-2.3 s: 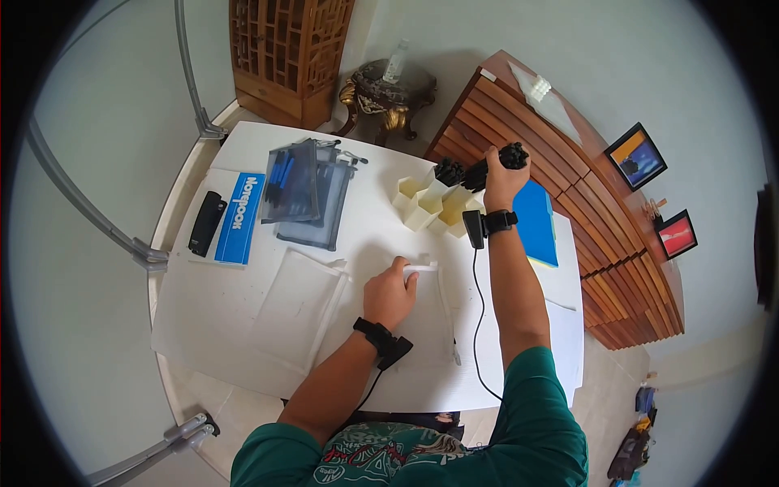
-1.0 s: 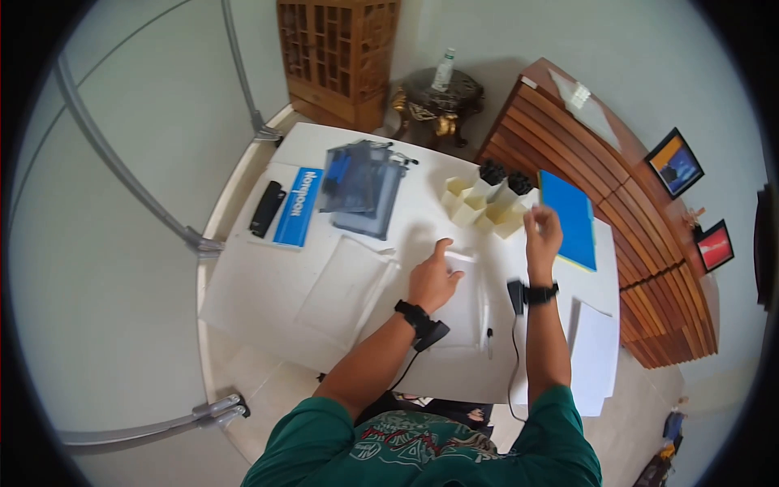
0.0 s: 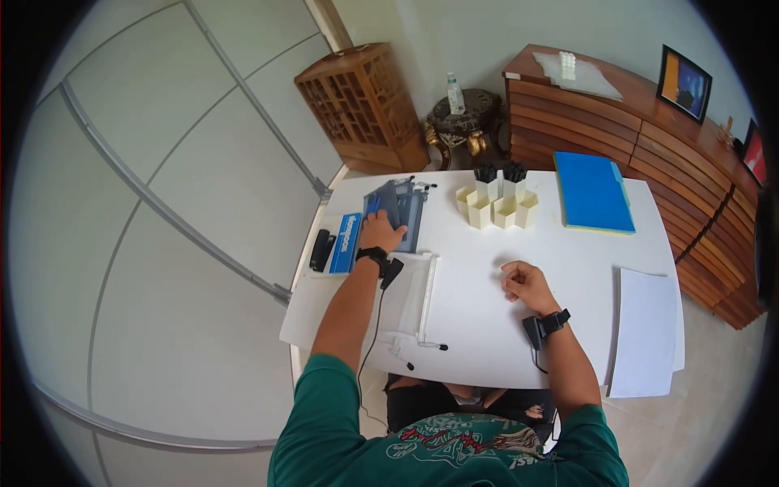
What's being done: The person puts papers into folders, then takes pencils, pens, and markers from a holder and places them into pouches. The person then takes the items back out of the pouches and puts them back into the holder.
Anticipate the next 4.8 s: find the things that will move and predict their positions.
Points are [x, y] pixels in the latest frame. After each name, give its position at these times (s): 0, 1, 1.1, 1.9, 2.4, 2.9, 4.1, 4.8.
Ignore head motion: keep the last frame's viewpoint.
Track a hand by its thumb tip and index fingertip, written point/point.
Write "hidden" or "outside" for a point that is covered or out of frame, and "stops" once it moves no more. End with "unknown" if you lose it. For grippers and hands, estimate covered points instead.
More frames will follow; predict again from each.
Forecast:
gray mesh zip pouch: [382, 207] [504, 300] [501, 303] [478, 270] [502, 293] [505, 283] [492, 287] [493, 287]
bunch of blue pens: [371, 207] [491, 274] [488, 275] [467, 289] [490, 304] [498, 293] [489, 170] [464, 185]
left hand: [402, 231]/[382, 215] [517, 311]/[511, 302] [513, 274]/[509, 264] [459, 225]/[458, 230] [495, 241]/[492, 238] [486, 263]/[496, 259] [470, 272]/[469, 265] [471, 271]/[471, 265]
right hand: [506, 282]/[503, 272] [519, 264]/[515, 254] [517, 263]/[513, 252] [526, 283]/[521, 272] [520, 271]/[509, 276] [520, 267]/[511, 260] [483, 154]/[491, 157] [454, 181]/[464, 175]

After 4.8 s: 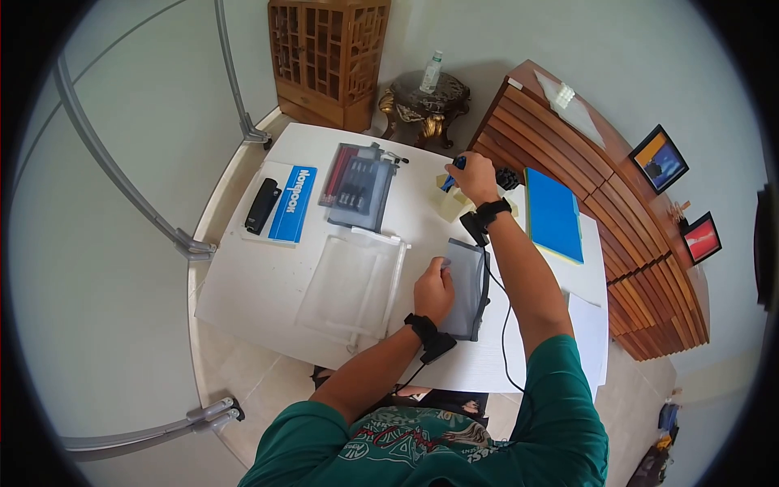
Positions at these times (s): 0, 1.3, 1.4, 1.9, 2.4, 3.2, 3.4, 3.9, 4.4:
gray mesh zip pouch: [464, 289] [454, 297] [455, 297] [472, 283] [365, 281] [344, 281] stops
bunch of blue pens: [454, 174] [438, 174] stops
gray mesh zip pouch: [358, 183] [358, 183] [358, 183] [358, 183] [358, 183] [361, 178] [362, 176] [344, 142] [460, 288]
bunch of black and clear pens: [355, 185] [355, 185] [355, 185] [355, 185] [355, 185] [359, 179] [359, 178] [327, 140] [458, 299]
left hand: [446, 268]/[446, 262] [381, 277]/[365, 237] [364, 298]/[344, 255] [338, 298]/[323, 273] [339, 286]/[331, 263] [360, 207]/[335, 189] [358, 210]/[337, 196] [343, 171]/[343, 168] [447, 296]/[459, 284]
right hand: [449, 168]/[458, 164] [473, 303]/[493, 266] [474, 304]/[494, 266] [489, 284]/[492, 290] [385, 295]/[399, 272] [450, 292]/[448, 285] [451, 293]/[449, 286] [452, 293]/[449, 285] [492, 294]/[489, 296]

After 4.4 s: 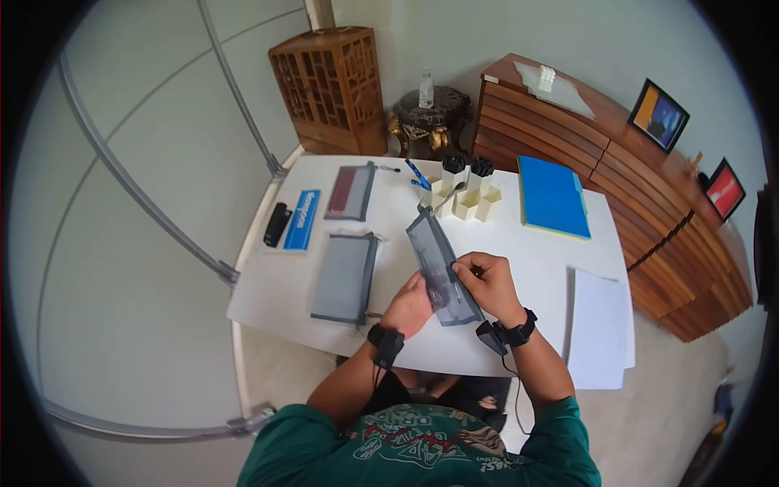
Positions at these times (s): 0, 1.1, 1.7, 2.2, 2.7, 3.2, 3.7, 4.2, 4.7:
gray mesh zip pouch: [441, 270] [449, 284] [450, 286] [451, 293] [458, 296] [450, 306] [449, 312] [449, 313] [429, 292]
bunch of black and clear pens: [438, 280] [443, 294] [441, 300] [443, 305] [446, 304] [460, 317] [478, 180] [452, 185] [452, 185]
left hand: [424, 277]/[439, 267] [425, 258]/[434, 253] [424, 260]/[433, 256] [434, 270]/[444, 261] [432, 265]/[451, 259] [419, 270]/[427, 282] [420, 275]/[426, 285] [425, 277]/[429, 286] [400, 302]/[402, 305]
right hand: [456, 267]/[456, 270] [473, 262]/[472, 262] [499, 296]/[484, 275] [490, 284]/[473, 264] [467, 314]/[457, 289] [454, 300]/[452, 295] [478, 164]/[477, 169] [469, 207]/[476, 202] [472, 264]/[468, 266]

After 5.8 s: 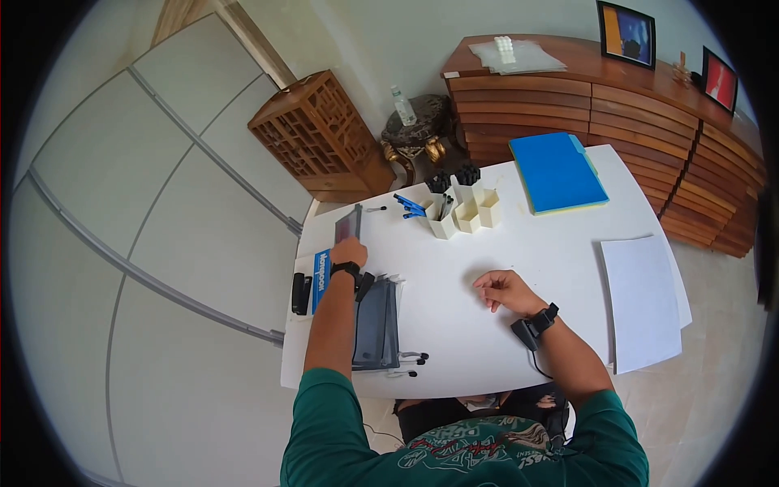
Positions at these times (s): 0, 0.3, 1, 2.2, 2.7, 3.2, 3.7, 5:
gray mesh zip pouch: [349, 228] [318, 216] [464, 334] [481, 380] [465, 352] [475, 358] [478, 349] [475, 364]
bunch of red pencils: [343, 228] hidden hidden [469, 392] [461, 369] [471, 372] [485, 345] [477, 195]
left hand: [361, 245]/[353, 247] [313, 234]/[308, 244] [494, 363]/[488, 363] [469, 329]/[467, 329] [434, 315]/[433, 315] [452, 318]/[450, 316] [452, 309]/[451, 306] [460, 324]/[455, 314]
right hand: [484, 292]/[475, 289] [481, 295]/[474, 290] [471, 323]/[469, 325] [486, 329]/[484, 314] [518, 345]/[507, 332] [483, 360]/[474, 340] [465, 351]/[468, 350] [491, 360]/[487, 352]

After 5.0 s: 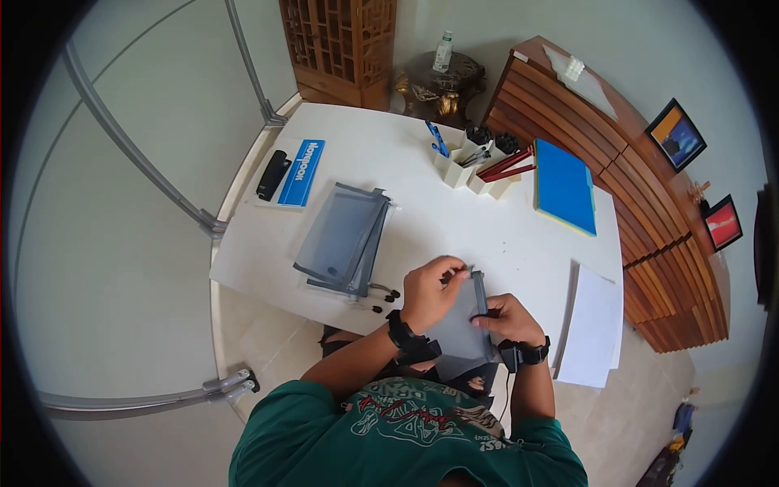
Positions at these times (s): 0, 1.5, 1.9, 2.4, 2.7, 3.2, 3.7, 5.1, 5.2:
gray mesh zip pouch: [460, 323] [343, 209] stops
blue folder: [565, 186] [565, 186] [565, 186] [566, 185] [564, 181] [595, 175] [494, 301] [487, 308] [487, 307]
left hand: [464, 277]/[461, 265] [319, 235]/[312, 208] [340, 289]/[344, 274] [372, 307]/[378, 298] [374, 308]/[378, 298] [370, 306]/[372, 297] [445, 284]/[452, 254] [466, 240]/[474, 232] [466, 240]/[473, 232]
right hand: [474, 325]/[469, 315] [346, 240]/[376, 218] [511, 227]/[516, 215] [561, 223]/[557, 207] [562, 219]/[559, 209] [621, 205]/[621, 200] [467, 365]/[464, 354] [606, 353]/[611, 351] [606, 354]/[612, 352]

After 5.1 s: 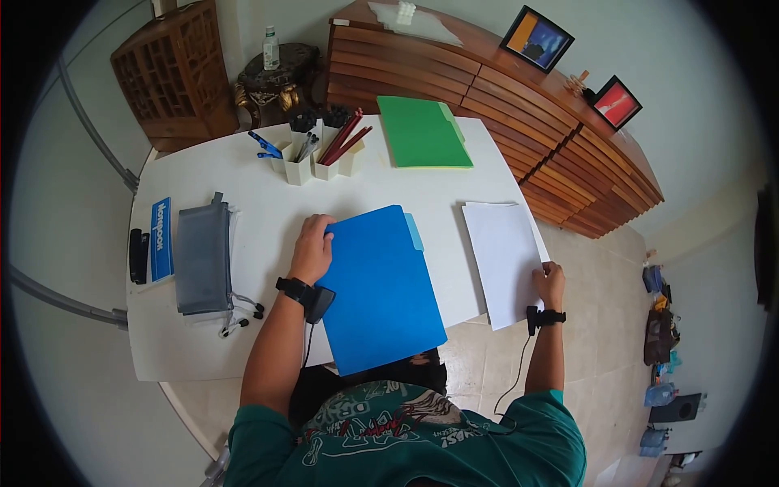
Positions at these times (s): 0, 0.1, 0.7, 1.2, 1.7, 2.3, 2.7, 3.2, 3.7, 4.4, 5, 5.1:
blue folder: [381, 290] [380, 289] [379, 285] [375, 286] [346, 291] [299, 283] [318, 289] [386, 286] [347, 266] [293, 333] stops
white paper sheets: [504, 262] [504, 261] [505, 260] [508, 260] [476, 260] [363, 290] [370, 288] [375, 363] hidden hidden hidden hidden
green folder: [424, 133] [424, 133] [424, 133] [424, 133] [424, 133] [424, 133] [424, 133] [424, 133] [424, 133] [414, 122] [384, 275] [374, 279]
left hand: [328, 233]/[332, 221] [329, 233]/[331, 222] [328, 233]/[331, 222] [328, 233]/[330, 222] [298, 217]/[300, 213] [290, 217]/[293, 214] [299, 216]/[301, 213] [340, 251]/[341, 231] [338, 241]/[341, 224] [343, 247]/[341, 228] [317, 222]/[317, 211] [329, 232]/[324, 212]
right hand: [536, 271]/[541, 267] [537, 272]/[543, 267] [535, 270]/[542, 265] [541, 269]/[544, 262] [520, 272]/[518, 265] [414, 298]/[418, 277] [409, 299]/[417, 274] [411, 289]/[411, 276] [429, 211]/[428, 182] [443, 146]/[437, 145] [406, 343]/[391, 330] [386, 353]/[372, 341]

